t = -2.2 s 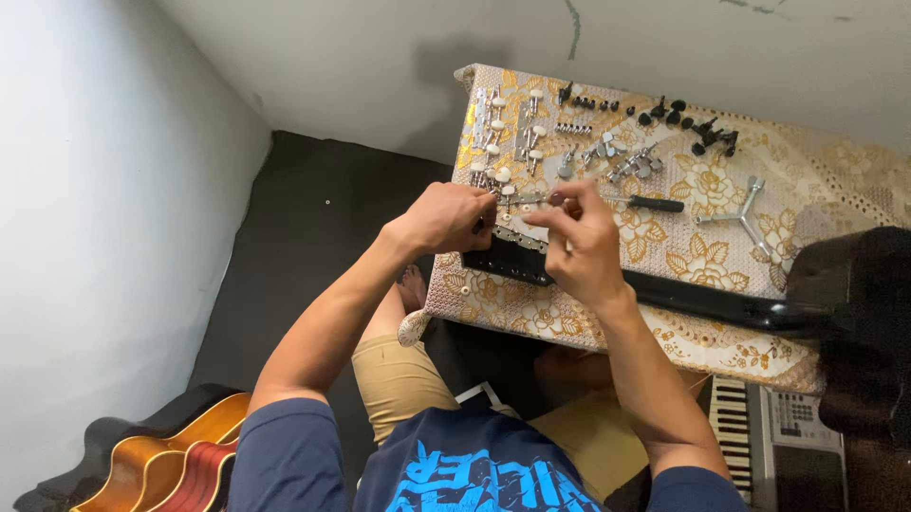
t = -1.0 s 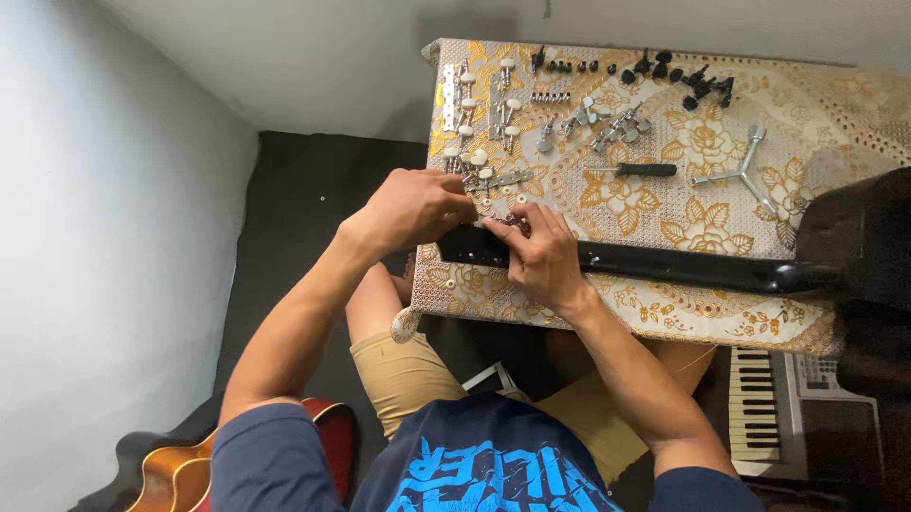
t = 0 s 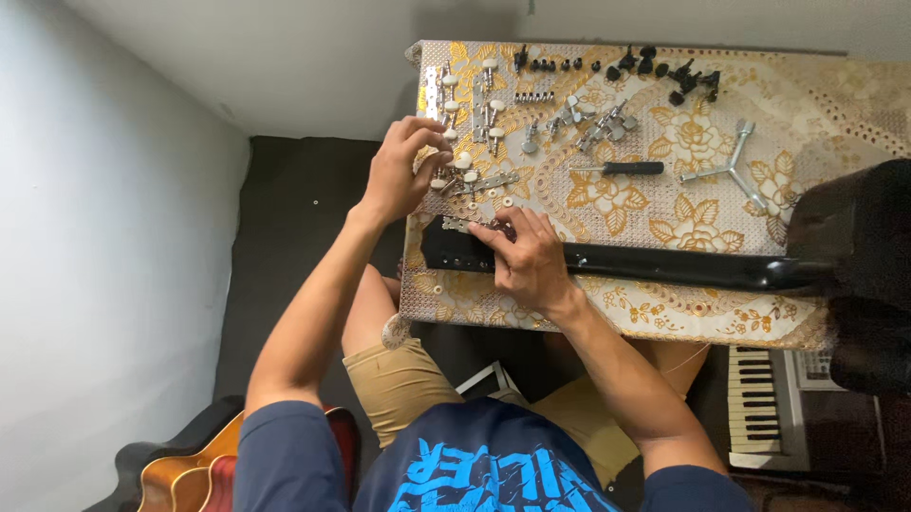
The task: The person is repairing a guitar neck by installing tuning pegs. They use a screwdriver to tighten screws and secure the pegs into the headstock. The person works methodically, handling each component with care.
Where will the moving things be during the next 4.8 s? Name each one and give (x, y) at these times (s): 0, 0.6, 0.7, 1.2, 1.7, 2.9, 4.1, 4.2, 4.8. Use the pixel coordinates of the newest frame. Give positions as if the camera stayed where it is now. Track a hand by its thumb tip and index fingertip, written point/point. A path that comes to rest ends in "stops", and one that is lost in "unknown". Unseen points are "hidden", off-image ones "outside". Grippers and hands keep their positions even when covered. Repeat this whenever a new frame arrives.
small red-handled screwdriver: (501, 226) (501, 226) (502, 225) (531, 227) (531, 213) (514, 222) stops
left hand: (450, 155)/(445, 152) (443, 161)/(449, 161) (471, 227)/(468, 197) (473, 247)/(478, 223) (494, 253)/(490, 222) (496, 242)/(489, 235) stops
right hand: (500, 239)/(473, 230) (500, 239)/(473, 232) (500, 239)/(472, 230) (532, 215)/(533, 192) (544, 198)/(552, 187) (508, 220)/(513, 206) (523, 201)/(531, 198) (522, 206)/(530, 203) (514, 207)/(524, 210)

